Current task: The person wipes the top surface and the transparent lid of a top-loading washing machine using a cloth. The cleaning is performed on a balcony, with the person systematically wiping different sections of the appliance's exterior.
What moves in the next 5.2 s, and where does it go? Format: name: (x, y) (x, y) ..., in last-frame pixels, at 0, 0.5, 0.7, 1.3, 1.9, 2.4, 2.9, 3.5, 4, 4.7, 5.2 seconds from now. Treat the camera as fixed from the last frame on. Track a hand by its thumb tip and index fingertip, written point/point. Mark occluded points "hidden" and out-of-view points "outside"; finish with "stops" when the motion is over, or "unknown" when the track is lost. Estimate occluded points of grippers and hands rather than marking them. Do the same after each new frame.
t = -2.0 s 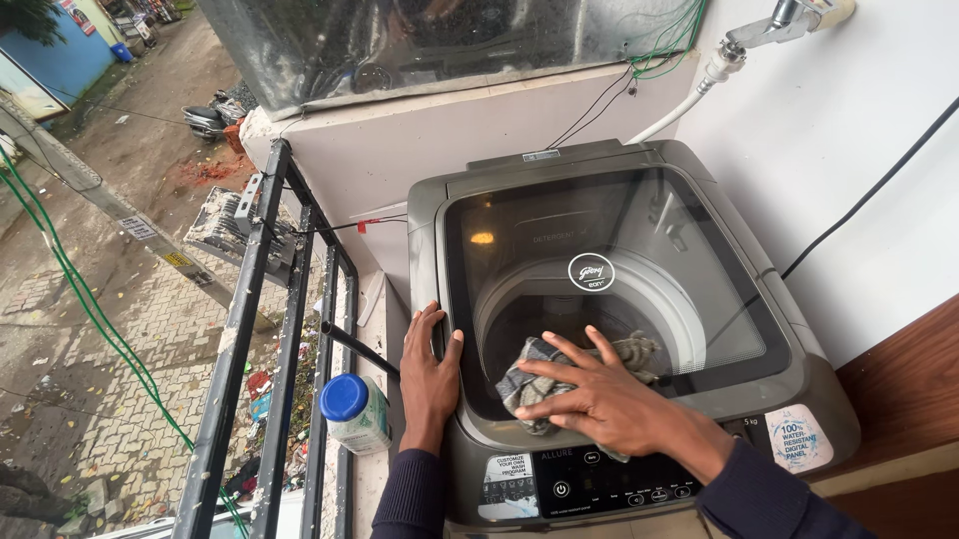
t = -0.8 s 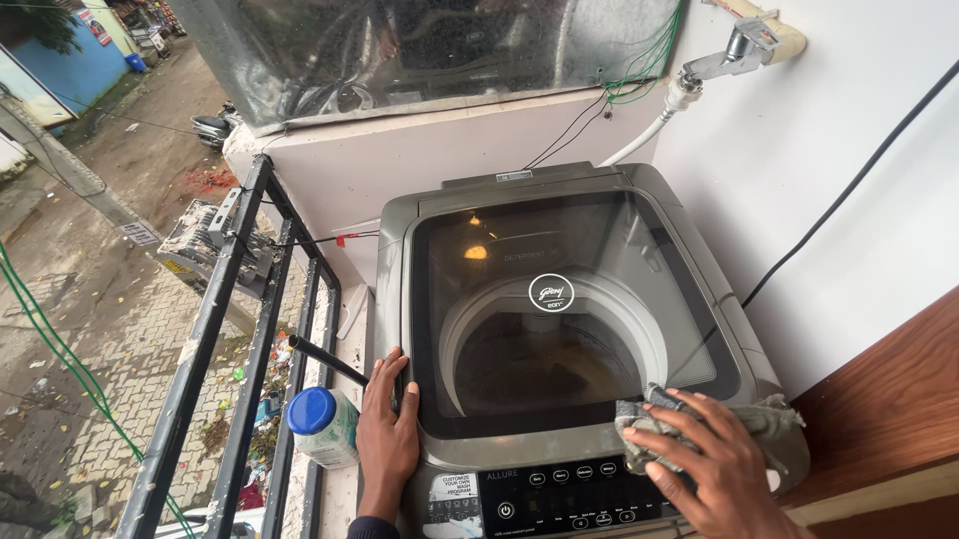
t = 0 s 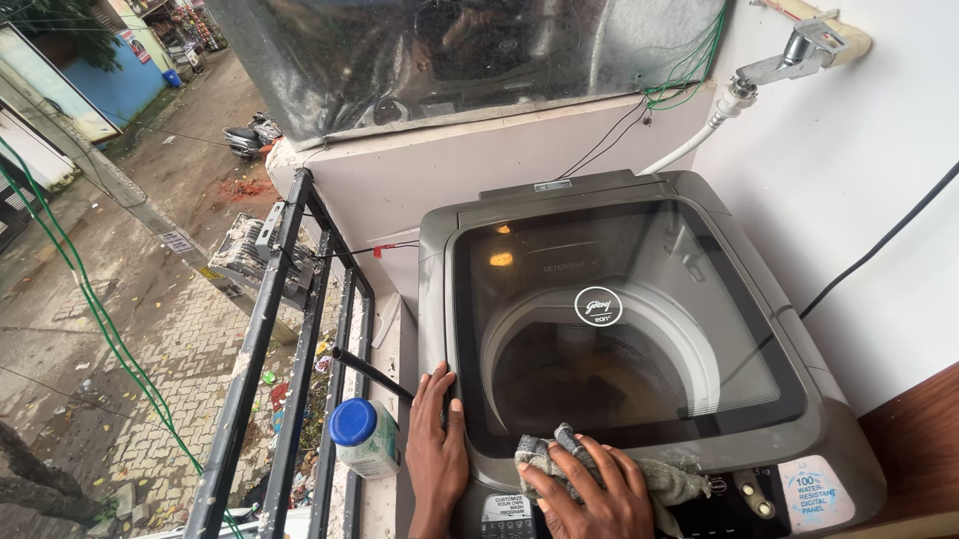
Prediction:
grey cleaning cloth: (592, 469) (514, 417) (498, 385) (496, 294) (494, 248) (567, 228) (628, 235) (631, 282) (720, 308) (708, 372) (589, 378)
left hand: (454, 399)/(452, 376) (424, 399)/(433, 376) (428, 392)/(434, 373) (457, 262)/(449, 251) (468, 262)/(449, 252) (464, 262)/(441, 253) (462, 267)/(440, 258) (503, 274)/(480, 249) (511, 290)/(490, 262) (516, 296)/(497, 269) (509, 314)/(491, 291)
right hand: (540, 496)/(530, 470) (461, 466)/(458, 433) (447, 430)/(433, 390) (463, 317)/(457, 284) (451, 258)/(452, 229) (528, 225)/(532, 197) (589, 239)/(588, 211) (592, 294)/(582, 262) (670, 306)/(673, 270) (653, 369)/(652, 323) (559, 406)/(536, 365)

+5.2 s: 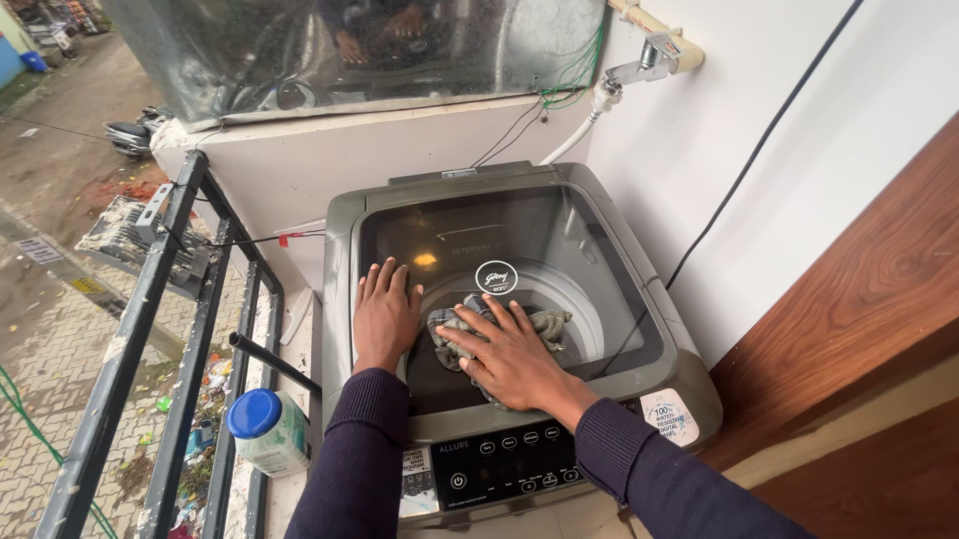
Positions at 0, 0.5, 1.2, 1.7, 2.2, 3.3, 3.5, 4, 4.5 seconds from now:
grey cleaning cloth: (489, 335) (595, 282) (490, 293) (411, 319) (396, 275) (438, 219) (475, 210) (566, 201) (583, 193)
left hand: (418, 285)/(401, 264) (398, 316)/(376, 292) (392, 304)/(373, 289) (356, 297)/(347, 295) (377, 301)/(352, 288) (386, 256)/(361, 242) (386, 254)/(361, 242) (369, 234)/(348, 224) (360, 216)/(344, 210)
right hand: (462, 362)/(441, 326) (558, 282)/(562, 249) (453, 311)/(447, 273) (374, 362)/(364, 334) (354, 300)/(349, 270) (400, 216)/(402, 200) (440, 205)/(444, 190) (532, 185)/(542, 173) (554, 177)/(566, 166)

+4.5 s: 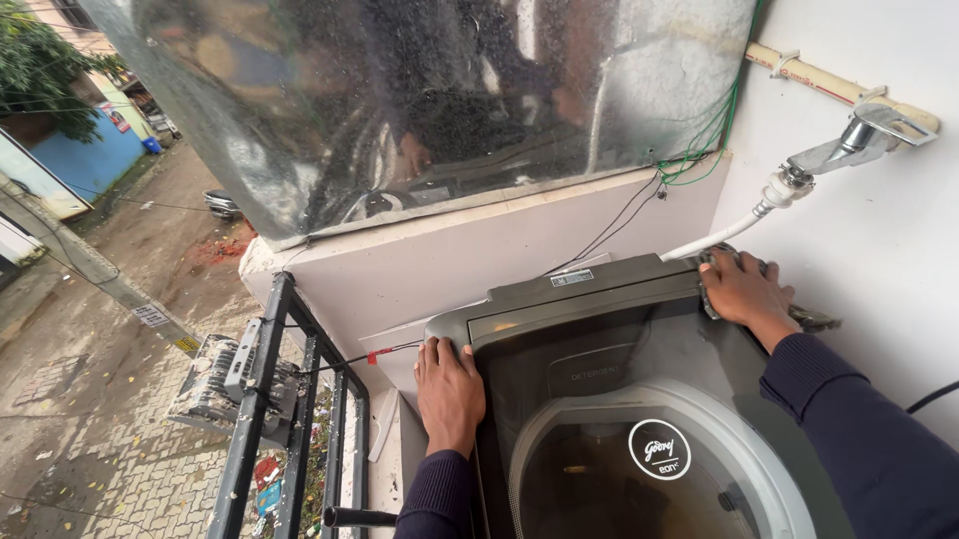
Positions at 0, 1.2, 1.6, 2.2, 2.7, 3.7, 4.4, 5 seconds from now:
grey cleaning cloth: (748, 289) (551, 298) (501, 316) (465, 352) (479, 399) (564, 353) (746, 323) (818, 370)
left hand: (467, 350)/(446, 339) (464, 351)/(448, 333) (458, 349)/(417, 329) (423, 359)/(394, 363) (431, 413)/(395, 408) (499, 404)/(463, 382) (489, 407)/(460, 389) (471, 422)/(451, 405)
right hand: (705, 270)/(715, 250) (514, 309)/(503, 293) (467, 333)/(453, 316) (455, 389)/(441, 377) (451, 472)/(419, 435) (519, 367)/(518, 327) (697, 306)/(705, 280) (769, 341)/(787, 311)

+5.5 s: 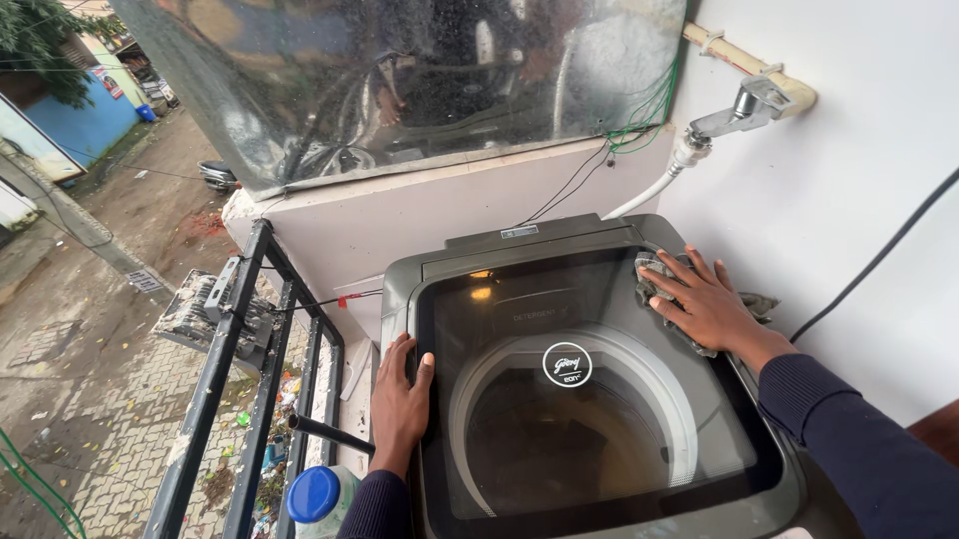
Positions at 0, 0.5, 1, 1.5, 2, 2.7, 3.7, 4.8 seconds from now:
grey cleaning cloth: (695, 298) (577, 285) (451, 314) (434, 353) (489, 360) (594, 327) (712, 305) (666, 383)
left hand: (428, 355)/(411, 340) (416, 352)/(411, 345) (395, 353)/(371, 341) (381, 353)/(347, 343) (426, 357)/(402, 342) (431, 359)/(406, 345) (425, 357)/(406, 348) (414, 403)/(403, 387)
right hand: (652, 304)/(641, 272) (534, 303)/(524, 270) (411, 337)/(403, 309) (400, 401)/(394, 386) (448, 376)/(442, 344) (543, 332)/(544, 300) (676, 285)/(689, 260) (614, 390)/(607, 347)

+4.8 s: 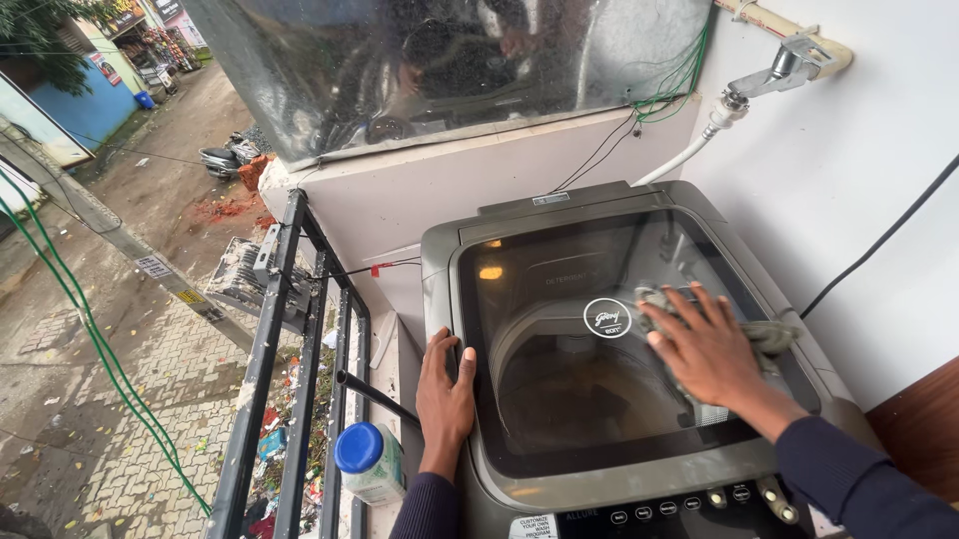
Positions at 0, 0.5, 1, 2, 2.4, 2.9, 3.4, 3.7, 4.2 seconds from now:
grey cleaning cloth: (701, 331) (564, 343) (481, 344) (517, 378) (571, 362) (672, 342) (770, 318) (812, 365) (734, 420)
left hand: (469, 349)/(454, 338) (455, 346)/(448, 342) (428, 350)/(423, 340) (460, 356)/(448, 339) (477, 365)/(461, 344) (468, 372)/(464, 354) (466, 385)/(469, 372) (466, 388)/(461, 375) (479, 428)/(465, 399)
right hand: (651, 339)/(643, 301) (519, 366)/(509, 326) (441, 377)/(435, 349) (476, 406)/(467, 368) (525, 380)/(515, 343) (620, 340)/(617, 304) (755, 305)/(762, 277) (781, 345)/(789, 310) (693, 459)/(658, 415)

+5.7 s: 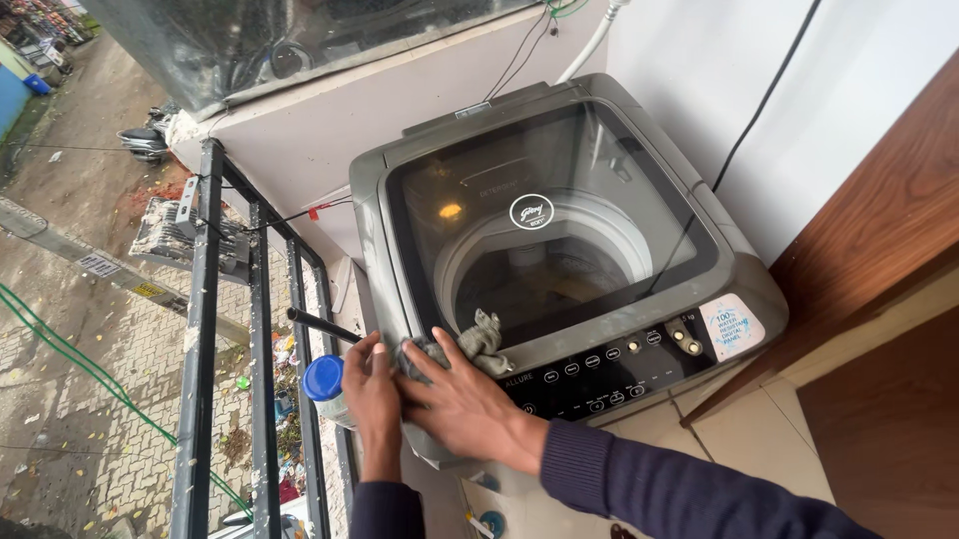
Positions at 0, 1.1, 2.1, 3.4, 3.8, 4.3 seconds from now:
grey cleaning cloth: (447, 359) (733, 322) (738, 261) (629, 163) (614, 141) (567, 170)
left hand: (377, 349)/(379, 339) (473, 352)/(458, 339) (586, 334)/(569, 324) (537, 200)/(514, 188) (533, 206)/(513, 190) (480, 181)/(464, 159)
right hand: (430, 421)/(410, 413) (705, 323)/(715, 290) (730, 243)/(727, 223) (593, 178)/(582, 157) (586, 152)/(583, 129) (537, 192)/(530, 152)

